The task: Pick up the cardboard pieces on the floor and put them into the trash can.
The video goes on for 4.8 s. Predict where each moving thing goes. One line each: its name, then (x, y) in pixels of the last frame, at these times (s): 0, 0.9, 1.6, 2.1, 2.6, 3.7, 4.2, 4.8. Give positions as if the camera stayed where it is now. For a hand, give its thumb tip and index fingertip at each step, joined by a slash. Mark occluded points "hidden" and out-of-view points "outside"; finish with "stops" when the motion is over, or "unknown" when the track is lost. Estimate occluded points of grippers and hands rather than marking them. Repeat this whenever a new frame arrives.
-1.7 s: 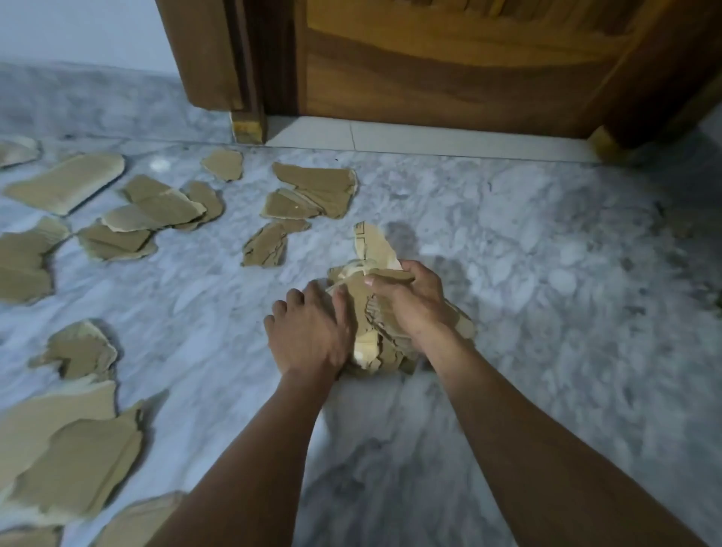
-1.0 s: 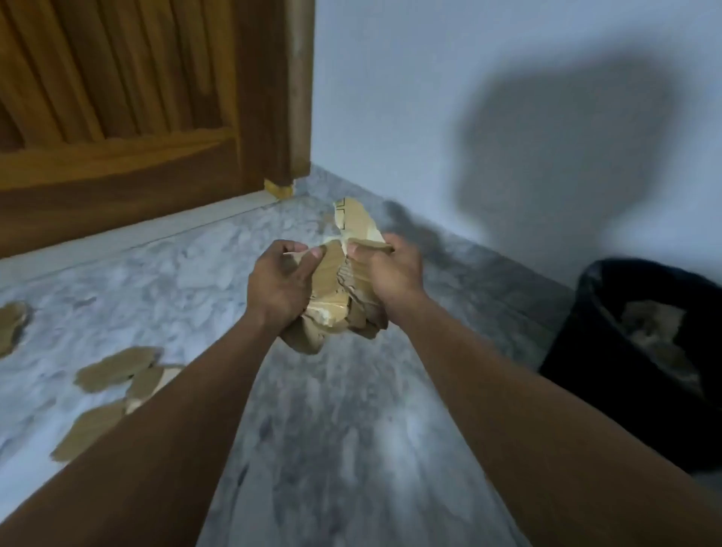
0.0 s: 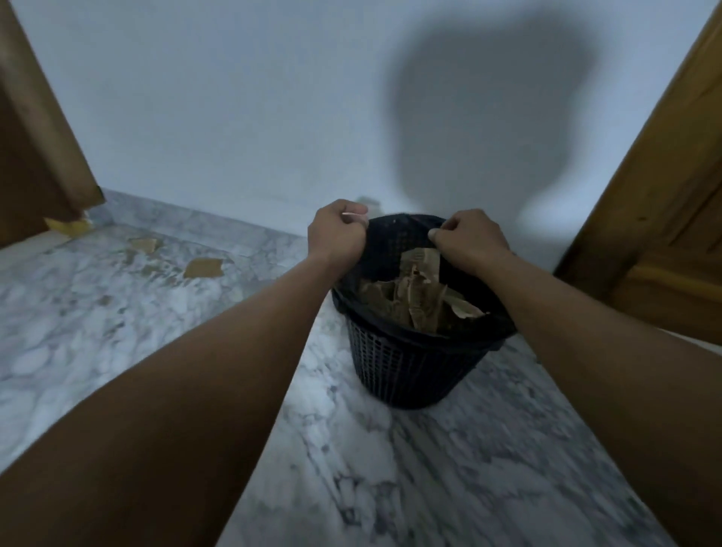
small bunch of cardboard scraps: outside outside outside (44, 331) (51, 332) outside outside (12, 452)
dark brown cardboard scrap: (204, 267) (204, 267) (204, 267) (211, 266) (163, 252) (80, 370) hidden hidden
small pale cardboard scrap: (144, 244) (144, 244) (144, 244) (144, 244) (130, 238) outside outside hidden
left hand: (359, 220)/(366, 215) outside outside (85, 331)/(73, 323) (89, 339)/(67, 331) outside outside outside
right hand: (435, 232)/(442, 241) outside outside/(4, 405) (170, 270)/(193, 259) (122, 247)/(133, 235) outside/(3, 394) outside/(18, 392) (2, 434)/(11, 426)

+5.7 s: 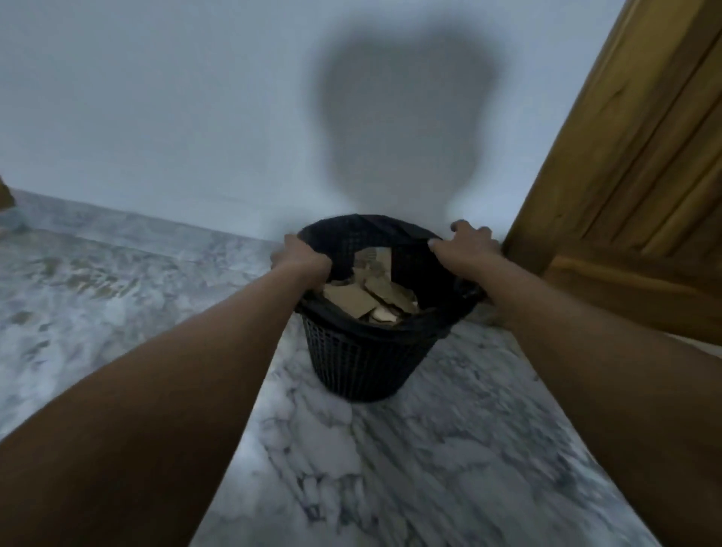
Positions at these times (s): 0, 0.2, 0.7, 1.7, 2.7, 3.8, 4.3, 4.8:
black mesh trash can: (378, 310) (369, 309) (103, 314) outside outside stops
left hand: (319, 263)/(297, 241) (294, 278)/(288, 262) outside unknown
right hand: (430, 240)/(456, 228) (443, 284)/(456, 264) (220, 251)/(260, 215) outside unknown

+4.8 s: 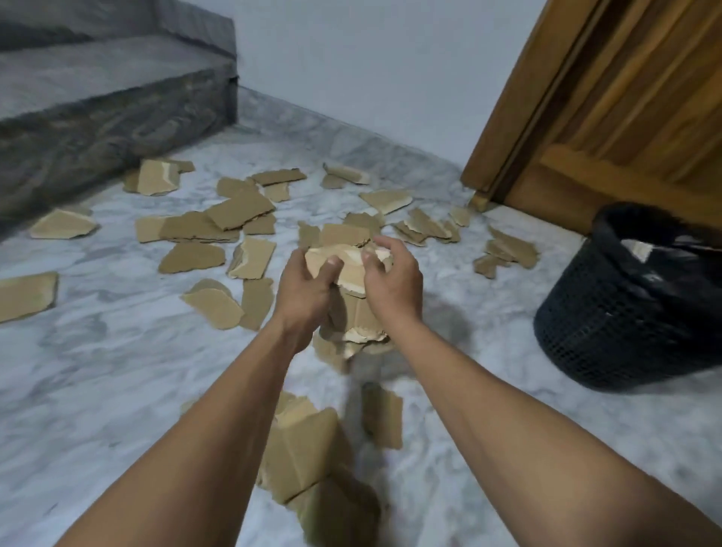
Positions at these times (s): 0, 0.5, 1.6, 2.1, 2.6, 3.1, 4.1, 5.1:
bunch of torn cardboard pieces: (352, 288) (653, 191) hidden hidden hidden hidden hidden hidden
stack of flat cardboard pieces: (310, 468) (310, 468) (310, 468) (292, 400) (281, 358) (277, 371) (598, 186) hidden
left hand: (336, 254)/(329, 258) (645, 140)/(615, 137) (357, 351)/(313, 318) (297, 436)/(244, 413) (272, 365)/(235, 342) (259, 367)/(251, 362) (591, 197)/(565, 183) (337, 328)/(309, 297)
right hand: (370, 251)/(372, 238) (695, 135)/(677, 129) (435, 317)/(447, 279) (317, 433)/(332, 374) (289, 333)/(305, 305) (294, 354)/(314, 349) (651, 161)/(649, 163) (428, 259)/(434, 242)

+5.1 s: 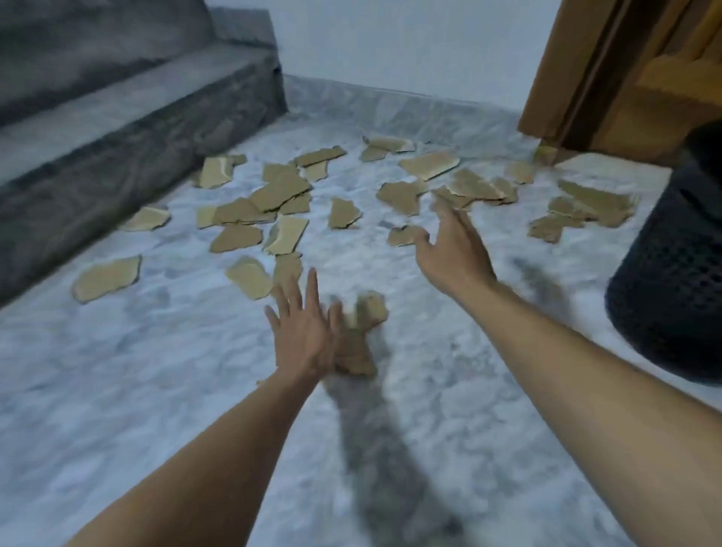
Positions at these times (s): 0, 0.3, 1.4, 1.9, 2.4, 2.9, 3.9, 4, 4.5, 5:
large bunch of cardboard pieces: (257, 205) (257, 205) (255, 204) (255, 223) (275, 248) (356, 215) outside stops
left hand: (333, 300)/(310, 270) (278, 307)/(250, 281) (266, 215)/(226, 203) (242, 180)/(208, 177) (262, 215)/(229, 200) (310, 192)/(300, 199) (701, 70)/(693, 75) (608, 104)/(592, 104) (485, 190)/(471, 166) (472, 182)/(449, 165)
right hand: (419, 223)/(433, 204) (298, 312)/(324, 282) (260, 181)/(278, 172) (252, 216)/(277, 182) (255, 230)/(278, 219) (344, 167)/(378, 153) outside outside (516, 194)/(560, 183) (524, 160)/(552, 153)

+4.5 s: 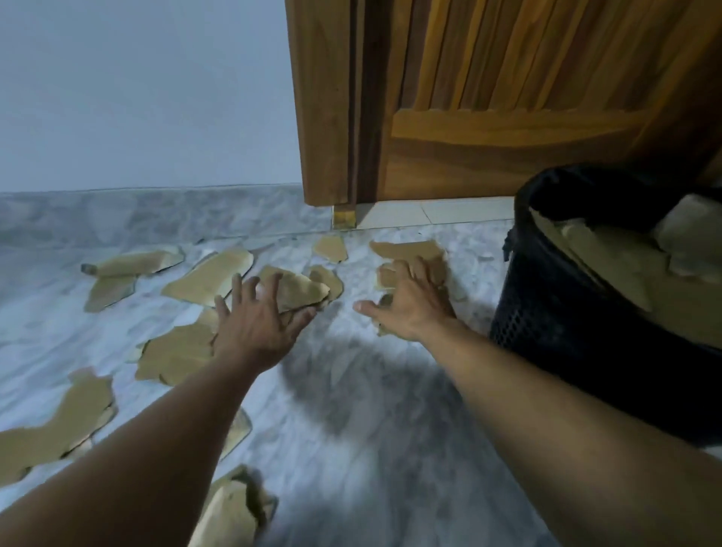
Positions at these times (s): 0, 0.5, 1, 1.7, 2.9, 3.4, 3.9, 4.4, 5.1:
handful of torn cardboard pieces: (296, 289) (290, 289) (304, 317) (188, 544) outside outside (59, 427) outside outside
left hand: (310, 306)/(276, 274) (287, 288)/(247, 268) (274, 322)/(254, 298) outside outside outside (65, 404)/(83, 431) (660, 105)/(580, 102) (432, 256)/(409, 232)
right hand: (351, 302)/(389, 264) (335, 240)/(357, 220) (329, 340)/(340, 305) (223, 464)/(285, 385) outside/(95, 487) outside/(92, 476) (137, 415)/(134, 354) outside (564, 185)/(563, 146)

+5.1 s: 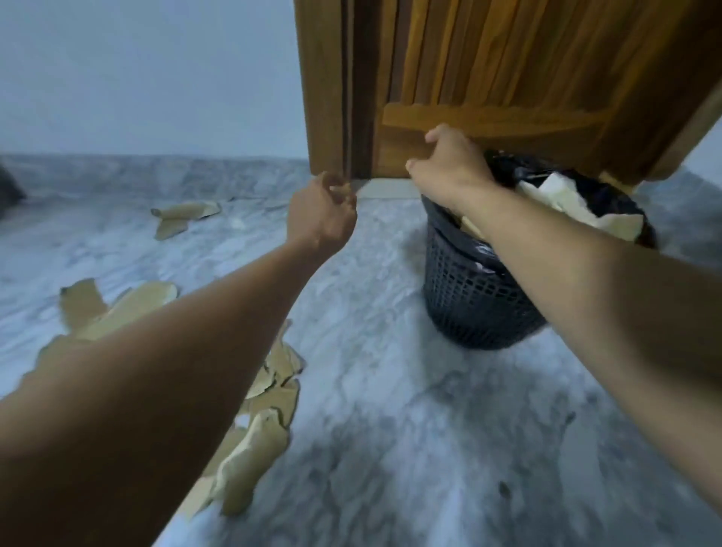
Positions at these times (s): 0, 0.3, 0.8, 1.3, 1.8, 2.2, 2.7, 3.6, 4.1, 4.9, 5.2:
loose bunch of cardboard pieces: (254, 423) (254, 423) (231, 387) (202, 385) (182, 385) (190, 379) (236, 353) (520, 123) (543, 205) hidden hidden
oblong cardboard piece: hidden (49, 494) (49, 494) (49, 494) (49, 494) (49, 494) (49, 494) (49, 494) (49, 494) (49, 494) outside
left hand: (349, 192)/(343, 181) (233, 356)/(186, 329) (196, 427)/(152, 392) (159, 409)/(138, 383) (135, 415)/(125, 391) (174, 412)/(115, 392) (193, 400)/(164, 373) (427, 105)/(419, 102) (500, 118)/(497, 124) outside outside
right hand: (415, 156)/(428, 136) (263, 307)/(287, 266) (198, 388)/(226, 360) (158, 388)/(181, 334) (136, 375)/(167, 350) (154, 359)/(174, 333) (238, 309)/(249, 301) (575, 37)/(606, 34) (589, 93)/(592, 107) (38, 420)/(105, 353) outside

